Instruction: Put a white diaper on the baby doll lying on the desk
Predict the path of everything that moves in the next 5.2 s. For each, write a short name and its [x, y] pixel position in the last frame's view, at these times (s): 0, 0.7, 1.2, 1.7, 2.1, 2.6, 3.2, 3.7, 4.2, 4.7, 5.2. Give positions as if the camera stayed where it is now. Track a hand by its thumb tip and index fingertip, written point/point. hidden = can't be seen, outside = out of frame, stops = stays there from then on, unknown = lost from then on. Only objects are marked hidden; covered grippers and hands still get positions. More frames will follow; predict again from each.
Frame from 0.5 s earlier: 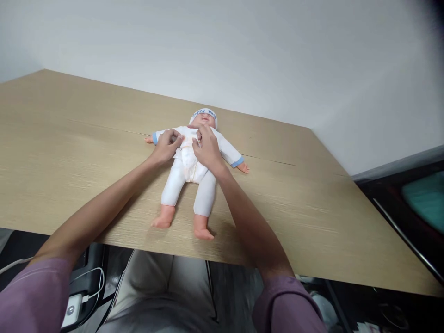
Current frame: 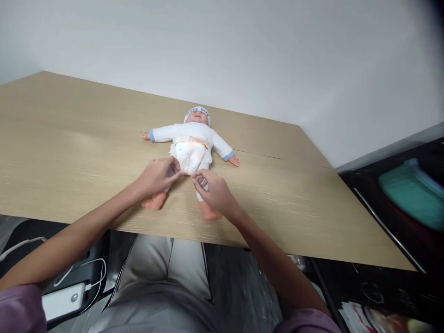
baby doll in white outfit: [192, 142] [192, 142] [192, 142] [192, 142] [192, 142] [192, 142] [193, 144] outside outside outside outside
white diaper with orange print: [190, 155] [192, 155] [191, 155] [192, 157] [191, 157] [193, 156] [192, 158] outside outside outside outside
left hand: [186, 174]/[180, 172] [188, 170]/[181, 170] [187, 170]/[177, 163] [186, 170]/[180, 166] [187, 161]/[187, 161] [173, 161]/[174, 160] [173, 138]/[166, 131] outside/[135, 311] outside/[129, 310] outside outside
right hand: [193, 182]/[192, 182] [193, 175]/[192, 175] [194, 171]/[202, 167] [194, 171]/[198, 175] [197, 168]/[200, 173] [212, 176]/[213, 169] [217, 141]/[220, 138] [237, 271]/[228, 247] [201, 276]/[197, 265] [207, 293]/[205, 296] [202, 301]/[190, 288]

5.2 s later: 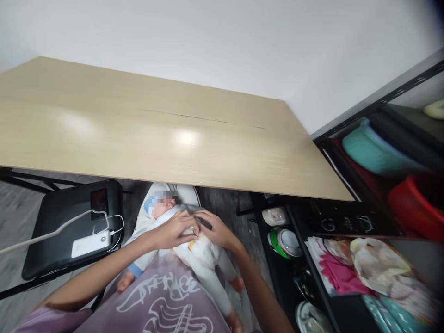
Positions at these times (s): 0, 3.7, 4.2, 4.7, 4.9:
baby doll in white outfit: [184, 240] [177, 242] [179, 243] [175, 241] [174, 241]
white diaper with orange print: [201, 249] [181, 191] stops
left hand: [199, 239]/[198, 236] [208, 266]/[213, 247] [210, 267]/[213, 247] [145, 233]/[145, 225] [145, 244]/[138, 238]

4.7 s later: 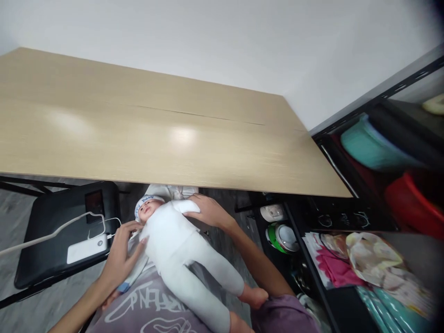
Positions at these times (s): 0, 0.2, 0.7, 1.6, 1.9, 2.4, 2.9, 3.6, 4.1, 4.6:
baby doll in white outfit: [175, 245] [174, 245] [180, 256] [189, 174] [185, 155] [185, 125] [186, 111] [185, 103] stops
white diaper with orange print: [179, 192] [179, 192] [179, 192] [179, 192] [179, 192] [179, 192] [179, 192] [179, 192] [188, 211] [192, 231]
left hand: [144, 238]/[143, 229] [144, 248]/[136, 242] [134, 270]/[134, 243] [160, 163]/[156, 156] [164, 142]/[157, 137] [167, 114]/[157, 107] [162, 106]/[153, 98] [166, 114]/[159, 102] [182, 208]/[179, 211] unknown
right hand: [185, 214]/[185, 206] [182, 213]/[182, 205] [195, 216]/[194, 204] [215, 160]/[218, 158] [210, 147]/[215, 147] [207, 122]/[211, 120] [210, 114]/[216, 108] [212, 133]/[216, 118] [210, 204]/[207, 204] [197, 216]/[198, 220]

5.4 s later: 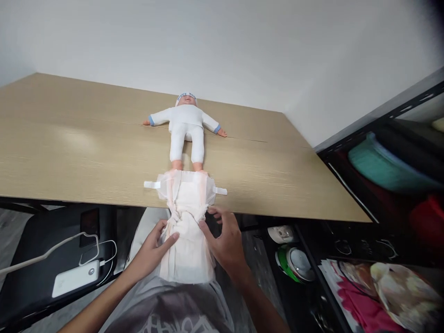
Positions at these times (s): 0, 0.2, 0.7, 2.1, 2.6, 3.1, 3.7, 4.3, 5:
baby doll in white outfit: [187, 123] [187, 123] [187, 123] [191, 112] [184, 110] [184, 118] [186, 123] [185, 134] [185, 134]
white diaper with orange print: [187, 225] [187, 224] [185, 203] [186, 159] [185, 154] [184, 153] [184, 153] [187, 135] [185, 142]
left hand: [179, 230]/[177, 228] [180, 236]/[176, 233] [169, 164]/[183, 157] [206, 117]/[215, 106] [202, 130]/[208, 118] [174, 152]/[181, 143] [164, 157]/[177, 158] [178, 128]/[177, 130] [177, 123]/[173, 128]
right hand: [202, 219]/[208, 210] [181, 206]/[187, 184] [174, 201]/[178, 181] [174, 136]/[177, 133] [193, 139]/[195, 136] [204, 151]/[198, 146] [215, 156]/[199, 157] [202, 135]/[199, 137] unknown

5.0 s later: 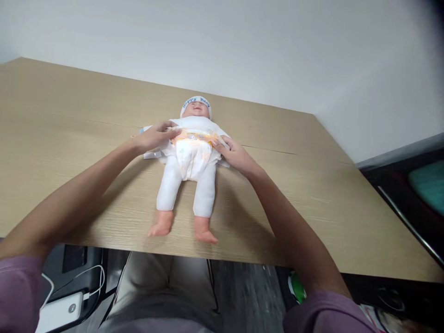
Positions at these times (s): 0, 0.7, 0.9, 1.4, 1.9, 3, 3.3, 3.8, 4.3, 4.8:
white diaper with orange print: [192, 155] [190, 163] [190, 163] [189, 163] [192, 157] [189, 164] [189, 165] [186, 159] [191, 158] [193, 159]
left hand: [182, 130]/[177, 134] [218, 159]/[214, 143] [217, 160]/[214, 142] [215, 158]/[215, 138] [169, 133]/[165, 127] [178, 127]/[174, 134] [179, 135]/[173, 139] [181, 161]/[178, 163] [188, 179]/[173, 179] [185, 178]/[180, 175]

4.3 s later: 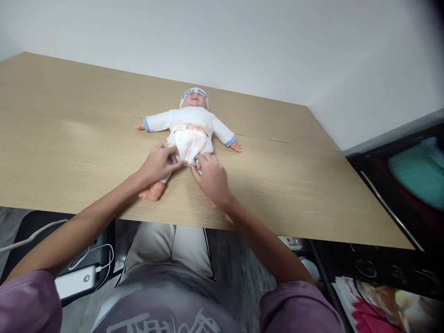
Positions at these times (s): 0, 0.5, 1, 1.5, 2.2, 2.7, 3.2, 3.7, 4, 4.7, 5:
baby doll in white outfit: [191, 127] [191, 127] [191, 127] [191, 127] [191, 127] [191, 127] [192, 131] [213, 261] [181, 322] [184, 331] [184, 327]
white diaper with orange print: [190, 143] [192, 144] [189, 147] [189, 147] [190, 148] [190, 147] [191, 147] [244, 307] outside [204, 319] [204, 311]
left hand: [187, 162]/[174, 163] [185, 161]/[180, 159] [184, 161]/[175, 149] [186, 157]/[183, 156] [191, 159]/[184, 159] [175, 154]/[176, 153] [170, 126]/[161, 118] [157, 281]/[150, 252] outside/[130, 318] [195, 308]/[198, 290] [197, 302]/[194, 295]
right hand: [191, 165]/[193, 166] [188, 169]/[191, 163] [194, 162]/[203, 158] [195, 160]/[204, 161] [194, 162]/[197, 166] [206, 171]/[204, 163] [213, 133]/[220, 128] [243, 212]/[237, 194] [209, 262]/[197, 246] [205, 268]/[202, 271] [212, 252]/[207, 248]

